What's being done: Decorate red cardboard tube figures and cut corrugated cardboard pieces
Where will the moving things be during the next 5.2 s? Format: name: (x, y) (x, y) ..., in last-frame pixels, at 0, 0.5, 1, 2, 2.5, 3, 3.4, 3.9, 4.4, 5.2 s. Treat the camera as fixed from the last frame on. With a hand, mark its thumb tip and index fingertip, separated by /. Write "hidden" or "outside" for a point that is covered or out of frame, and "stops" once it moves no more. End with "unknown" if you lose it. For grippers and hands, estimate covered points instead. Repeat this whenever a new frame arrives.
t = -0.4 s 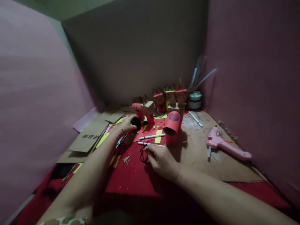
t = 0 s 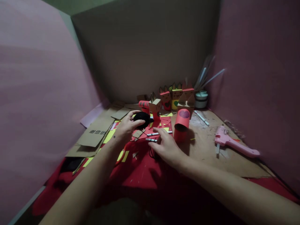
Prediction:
black yarn ball: (142, 120) (135, 122) (157, 121) (160, 127) stops
looped black yarn strand: hidden hidden hidden (131, 132) (124, 122) (139, 132) (141, 135) (142, 137) (137, 128) (137, 123)
left hand: (145, 121)/(141, 112) (139, 120)/(136, 117) (155, 135)/(159, 123) (125, 127)/(130, 129) (99, 111)/(100, 110) unknown
right hand: (150, 142)/(149, 132) (141, 130)/(141, 135) (144, 127)/(143, 130) (145, 135)/(140, 130) (148, 129)/(146, 131) (143, 128)/(144, 132) (145, 131)/(146, 135) (143, 131)/(147, 135) (148, 129)/(150, 133) (149, 125)/(150, 130)

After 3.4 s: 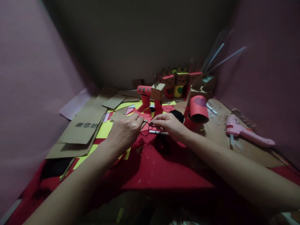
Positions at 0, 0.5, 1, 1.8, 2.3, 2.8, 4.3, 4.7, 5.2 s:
looped black yarn strand: (146, 127) (147, 130) (141, 119) (140, 113) (136, 117) (134, 115) (132, 120) (137, 114) (145, 98)
left hand: (140, 122)/(140, 127) (139, 123)/(140, 126) (129, 120)/(130, 119) (125, 109)/(127, 108) (119, 112)/(120, 112) (113, 109)/(114, 112) (110, 122)/(106, 125) (122, 123)/(118, 126) (149, 121)/(148, 122)
right hand: (151, 123)/(152, 127) (149, 123)/(153, 127) (154, 120)/(156, 124) (156, 116)/(157, 121) (151, 121)/(152, 126) (153, 119)/(156, 124) (156, 118)/(163, 124) (155, 100)/(159, 107) (138, 72)/(152, 78)

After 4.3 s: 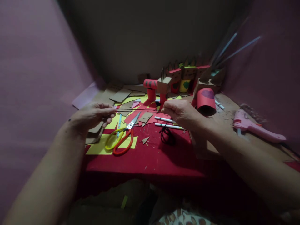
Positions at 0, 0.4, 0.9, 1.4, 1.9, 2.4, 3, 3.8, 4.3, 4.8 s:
looped black yarn strand: (139, 111) (144, 105) (152, 88) (156, 81) (166, 82) (165, 87) (133, 92) (113, 97) (127, 107) (140, 119)
left hand: (118, 112)/(114, 115) (129, 114)/(125, 117) (155, 113)/(154, 114) (166, 101)/(165, 101) (167, 114)/(165, 111) (146, 111)/(145, 110) (104, 93)/(107, 87) (80, 88)/(85, 81) (100, 102)/(98, 98) (116, 112)/(113, 111)
right hand: (162, 109)/(168, 115) (162, 91)/(165, 98) (147, 60)/(161, 66) (142, 54)/(149, 62) (162, 45)/(167, 52) (185, 57)/(198, 67) (159, 97)/(162, 105) (141, 104)/(149, 111) (155, 114)/(162, 120) (165, 127)/(172, 131)

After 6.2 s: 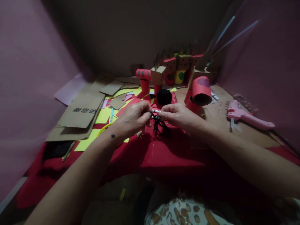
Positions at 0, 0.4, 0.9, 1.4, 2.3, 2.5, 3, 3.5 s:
looped black yarn strand: (156, 121) (150, 120) (157, 129) (178, 137) (190, 141) (188, 135) (180, 128) (167, 119)
left hand: (151, 115)/(152, 116) (140, 112)/(142, 113) (142, 117)/(143, 121) (161, 117)/(163, 118) unknown
right hand: (155, 113)/(162, 119) (158, 112)/(166, 119) (178, 130)/(180, 137) (196, 150)/(198, 160) (210, 170)/(212, 185) (211, 158)/(213, 173) (213, 132)/(206, 124) (163, 112)/(167, 118)

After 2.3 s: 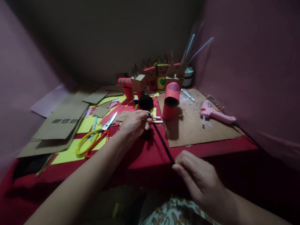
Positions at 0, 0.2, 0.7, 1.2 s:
looped black yarn strand: (163, 141) (162, 135) (156, 130) (143, 122)
right hand: (178, 164)/(180, 178) (180, 153)/(183, 167) (179, 130)/(173, 123) (139, 117)/(143, 122)

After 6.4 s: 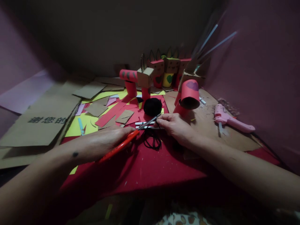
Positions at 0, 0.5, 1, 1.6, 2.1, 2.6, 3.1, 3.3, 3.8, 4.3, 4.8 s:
looped black yarn strand: (159, 122) (161, 124) (164, 123) (162, 116) (163, 115) (165, 116) (164, 118) (163, 115) (150, 125) (152, 129) (152, 129)
right hand: (155, 120)/(155, 127) (158, 119)/(159, 127) (158, 113)/(159, 120) (158, 106)/(160, 115) (161, 105)/(161, 111) (160, 105)/(161, 108) (161, 103)/(162, 107) (162, 103)/(161, 105) (155, 125)/(153, 116) (158, 118)/(158, 109) (152, 127)/(144, 120)

